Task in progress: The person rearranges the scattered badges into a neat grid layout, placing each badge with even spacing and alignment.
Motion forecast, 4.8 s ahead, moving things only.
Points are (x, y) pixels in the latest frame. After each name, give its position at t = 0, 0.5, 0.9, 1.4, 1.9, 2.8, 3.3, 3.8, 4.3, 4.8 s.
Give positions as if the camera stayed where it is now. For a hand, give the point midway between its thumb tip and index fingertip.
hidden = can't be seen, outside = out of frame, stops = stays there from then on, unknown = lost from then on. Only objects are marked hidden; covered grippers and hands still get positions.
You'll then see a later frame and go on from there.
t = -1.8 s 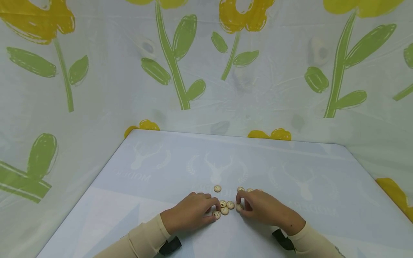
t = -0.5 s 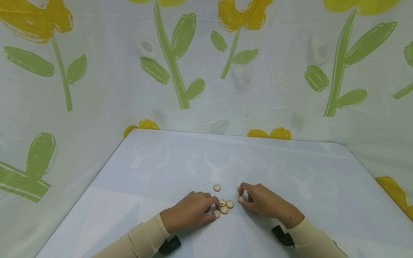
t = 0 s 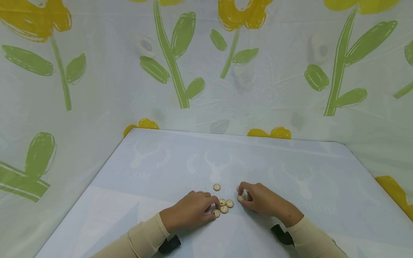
right hand: (238, 201) (238, 201) (238, 201) (238, 202) (236, 203) (229, 208) (230, 208) (231, 210) stops

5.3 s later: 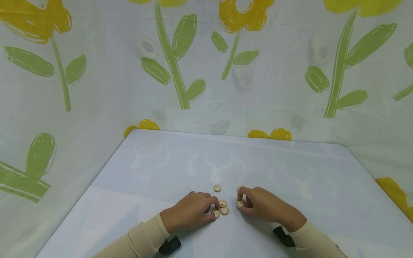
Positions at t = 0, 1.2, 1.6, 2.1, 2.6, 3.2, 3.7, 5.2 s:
round wooden badge: (239, 205) (248, 200) stops
right hand: (238, 207) (247, 203) (248, 203) (249, 203) (250, 202) (250, 202) (245, 199) (218, 191)

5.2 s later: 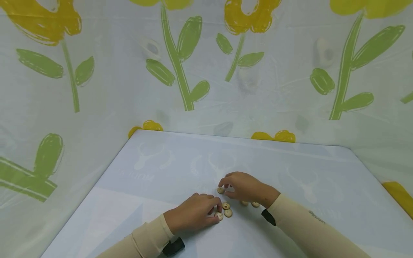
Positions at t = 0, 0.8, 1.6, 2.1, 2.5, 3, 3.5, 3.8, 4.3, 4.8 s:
round wooden badge: (221, 190) (221, 189) (222, 190) (222, 189) (224, 190) (233, 192) (243, 196) (249, 197) (255, 199) (262, 202)
right hand: (221, 193) (218, 193) (218, 193) (219, 193) (222, 191) (231, 195) (241, 199) (247, 200) (252, 203) (259, 206)

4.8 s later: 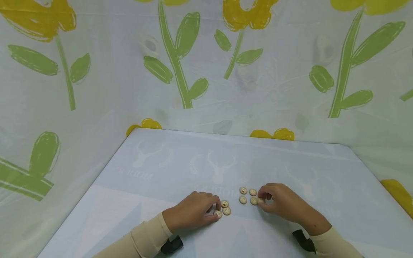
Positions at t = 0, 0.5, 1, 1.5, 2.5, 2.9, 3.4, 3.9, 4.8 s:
right hand: (257, 204) (261, 205) (261, 207) (261, 206) (261, 206) (261, 205) (254, 201) (241, 201) (226, 206)

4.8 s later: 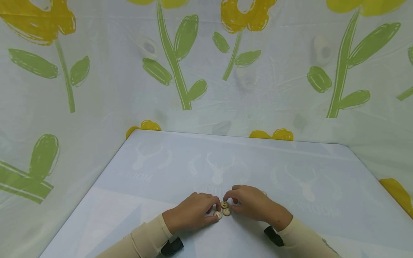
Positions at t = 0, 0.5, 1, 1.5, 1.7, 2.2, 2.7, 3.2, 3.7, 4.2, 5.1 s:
round wooden badge with dark spot: (225, 205) (225, 205) (225, 205) (226, 205) (227, 204) (231, 203) (239, 204) (247, 202) (245, 207) (244, 210) (243, 211)
right hand: (226, 207) (222, 207) (223, 208) (225, 207) (225, 207) (230, 206) (238, 207) (246, 205) (244, 210) (242, 212) (242, 214)

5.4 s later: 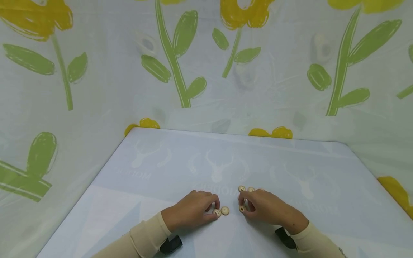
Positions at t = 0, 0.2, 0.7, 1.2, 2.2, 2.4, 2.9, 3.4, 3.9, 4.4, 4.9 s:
round wooden badge: (225, 211) (225, 211) (225, 211) (225, 211) (225, 211) (225, 211) (227, 214) (230, 216) (232, 217) (234, 214) (239, 207)
right hand: (241, 211) (241, 211) (240, 210) (238, 209) (227, 217) (226, 217) (227, 219) (229, 220) (231, 220) (233, 216) (238, 209)

